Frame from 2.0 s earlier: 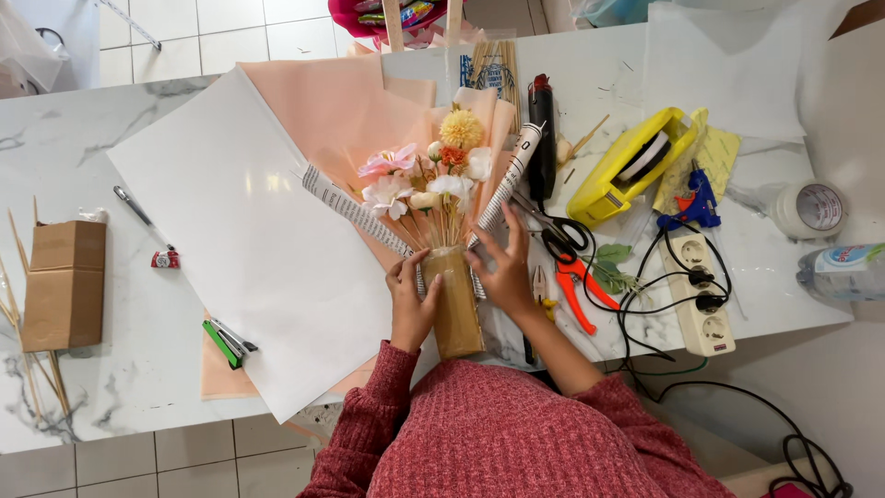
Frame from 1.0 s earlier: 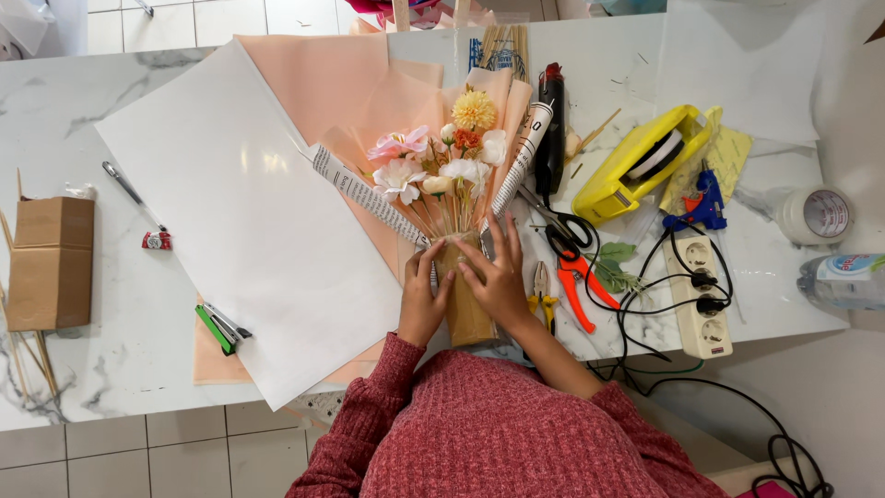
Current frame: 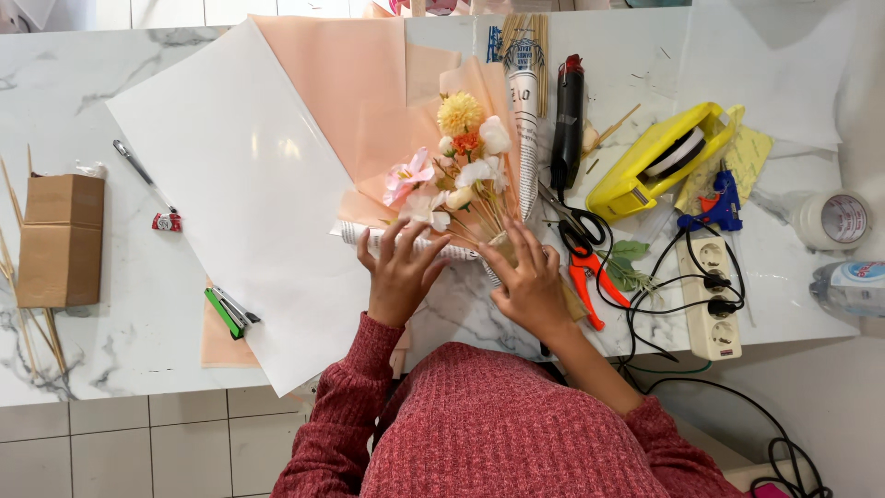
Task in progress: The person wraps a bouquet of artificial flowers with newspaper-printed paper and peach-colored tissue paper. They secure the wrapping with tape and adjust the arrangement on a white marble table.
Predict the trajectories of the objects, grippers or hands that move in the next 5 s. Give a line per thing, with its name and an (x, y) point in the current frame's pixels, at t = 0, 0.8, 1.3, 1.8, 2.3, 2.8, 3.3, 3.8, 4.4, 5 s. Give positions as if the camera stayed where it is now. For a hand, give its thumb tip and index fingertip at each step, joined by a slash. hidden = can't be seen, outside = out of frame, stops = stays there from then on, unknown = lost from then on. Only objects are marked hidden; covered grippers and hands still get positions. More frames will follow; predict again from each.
left hand: (447, 255)/(448, 237) (384, 226)/(377, 228) (365, 236)/(357, 222) (368, 233)/(351, 225) (364, 233)/(339, 216) (353, 221)/(326, 209) (468, 267)/(464, 255) (453, 244)/(435, 244) (444, 235)/(434, 246) (434, 226)/(432, 250)
right hand: (502, 283)/(481, 247) (491, 257)/(493, 237) (490, 256)/(492, 237) (489, 262)/(489, 238) (494, 267)/(478, 252) (489, 265)/(485, 236) (504, 256)/(505, 220) (470, 272)/(475, 234) (468, 272)/(478, 230) (485, 241)/(487, 219)

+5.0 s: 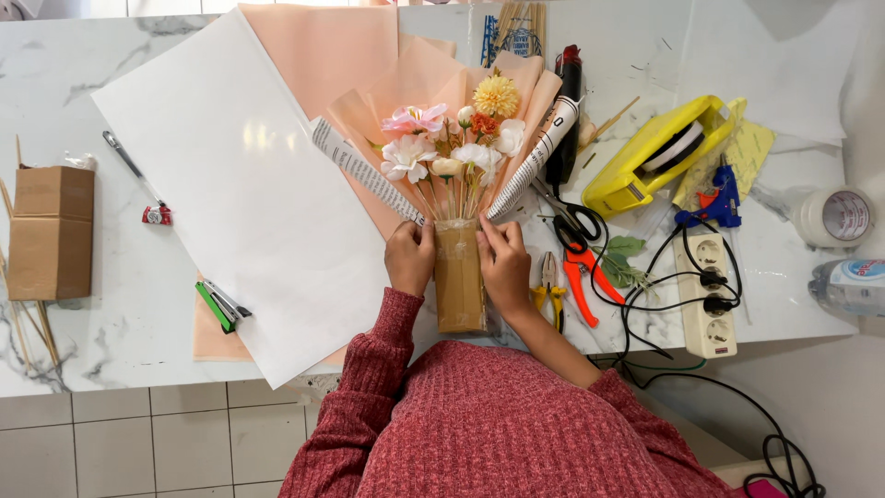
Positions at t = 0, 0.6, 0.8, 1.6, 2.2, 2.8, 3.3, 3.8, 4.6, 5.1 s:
left hand: (428, 223)/(425, 247) (426, 224)/(419, 237) (426, 227)/(425, 242) (428, 227)/(423, 235) (429, 231)/(424, 233) (432, 231)/(425, 230) (428, 238)/(428, 234) (439, 236)/(432, 240) stops

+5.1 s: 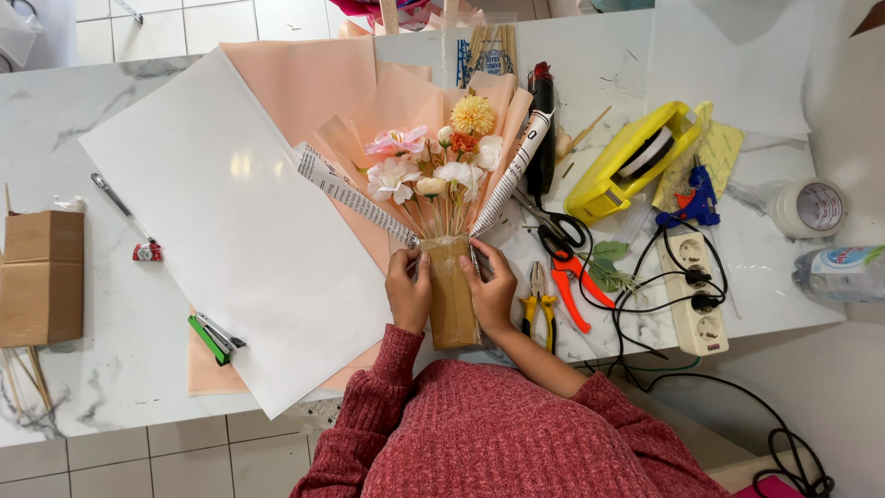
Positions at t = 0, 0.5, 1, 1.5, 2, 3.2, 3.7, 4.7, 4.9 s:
strip of clear tape: hidden hidden hidden hidden hidden (583, 227) (553, 241) (440, 241) (427, 250)
left hand: (423, 255)/(420, 257) (423, 255)/(420, 254) (424, 255)/(420, 253) (425, 254)/(417, 255) (441, 267)/(412, 252) (616, 198)/(597, 206) (593, 206)/(589, 206) (403, 252)/(360, 256) (408, 251)/(361, 254)
right hand: (462, 256)/(472, 238) (459, 259)/(470, 240) (465, 258)/(471, 241) (467, 259)/(475, 241) (582, 224)/(613, 207) (550, 288)/(557, 250) (534, 289)/(536, 264) (467, 240)/(469, 222) (457, 252)/(450, 248)

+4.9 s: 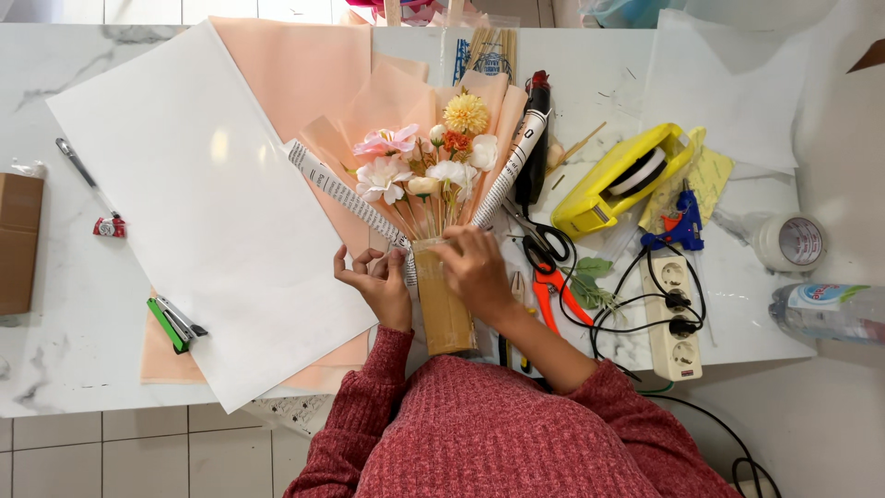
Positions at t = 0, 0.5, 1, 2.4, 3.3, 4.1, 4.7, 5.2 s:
artificial flower bouquet in peach and newsprint wrapping: (426, 196) (430, 196) (452, 183) (434, 167) (441, 157) (471, 150) (495, 151) (507, 156)
strip of clear tape: (412, 249) (407, 252) (426, 243) (423, 239) (430, 234) (440, 223) (450, 220) (468, 229)
left hand: (392, 248)/(343, 248) (403, 250)/(353, 249) (427, 239)/(379, 237) (416, 237)/(372, 236) (417, 233)/(383, 236) (431, 223)/(402, 221) (449, 223)/(417, 216) (471, 228)/(447, 229)
right hand: (443, 254)/(435, 250) (426, 289)/(415, 250) (448, 282)/(436, 243) (443, 270)/(437, 233) (453, 260)/(442, 233) (467, 255)/(460, 225) (466, 253)/(464, 222) (478, 264)/(486, 231)

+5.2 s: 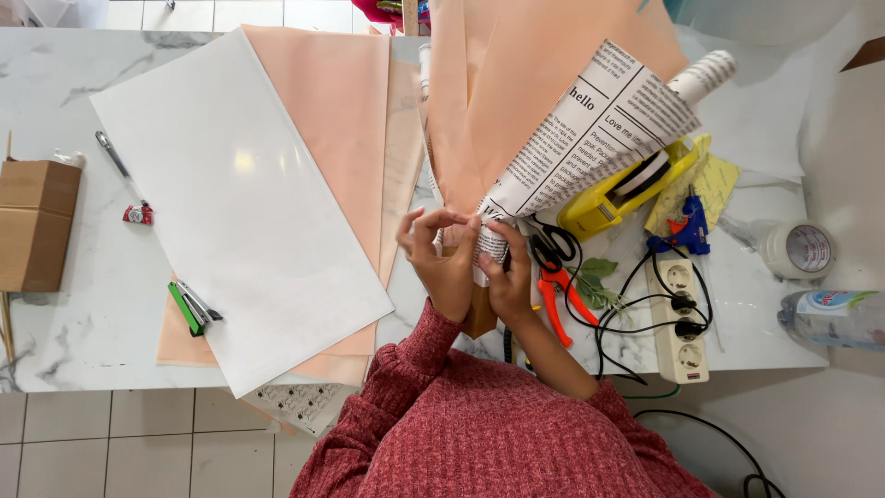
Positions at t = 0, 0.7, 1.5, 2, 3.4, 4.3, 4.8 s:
artificial flower bouquet in peach and newsprint wrapping: (514, 152) (506, 151) (504, 153) (498, 154) (436, 139) (437, 138) (442, 133)
strip of clear tape: (476, 217) (461, 216) (455, 219) (453, 223) hidden hidden hidden
left hand: (479, 216)/(456, 217) (462, 216)/(454, 231) (451, 218)/(437, 225) (452, 223)/(434, 226) (443, 230)/(402, 206) (426, 227)/(405, 206) (464, 246)/(429, 206)
right hand: (485, 254)/(493, 223) (484, 256)/(489, 227) (479, 253)/(484, 222) (472, 257)/(476, 225) (448, 238)/(481, 202) (447, 235)/(472, 201) (464, 234)/(459, 203)

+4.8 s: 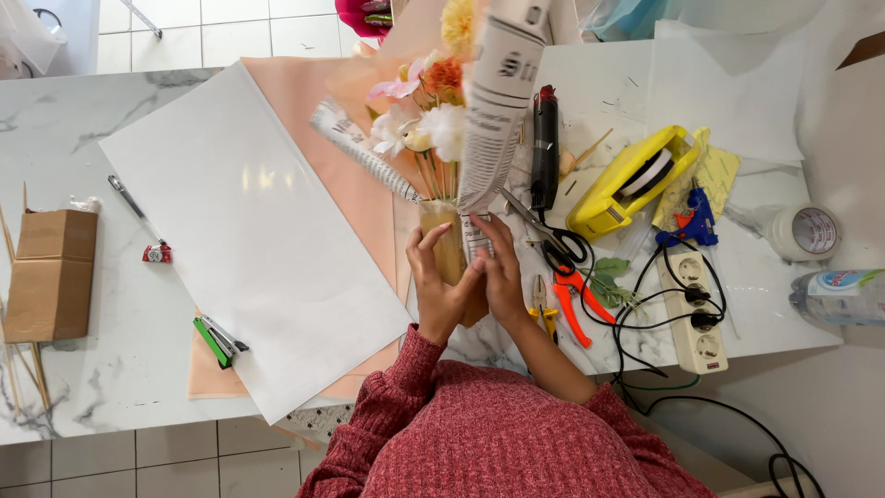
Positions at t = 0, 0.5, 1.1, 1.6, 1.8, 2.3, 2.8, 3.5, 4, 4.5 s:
artificial flower bouquet in peach and newsprint wrapping: (448, 149) (423, 152) (429, 187) (437, 181) (434, 177) stops
strip of clear tape: hidden hidden hidden hidden hidden hidden (577, 245) (460, 246) (448, 244) (451, 242)
left hand: (482, 261)/(445, 224) (448, 256)/(437, 229) (454, 261)/(429, 253) (481, 271)/(466, 239) (504, 280)/(500, 250) (586, 213)/(586, 216) (596, 217)/(594, 219) (418, 256)/(411, 252) (429, 254)/(422, 254) (434, 245)/(425, 245)
right hand: (481, 249)/(472, 218) (466, 253)/(474, 218) (463, 273)/(458, 250) (520, 252)/(524, 236) (612, 231)/(630, 222) (586, 250)/(585, 249) (553, 275)/(560, 260) (497, 245)/(501, 238) (465, 233)/(496, 233) (454, 236)/(483, 231)

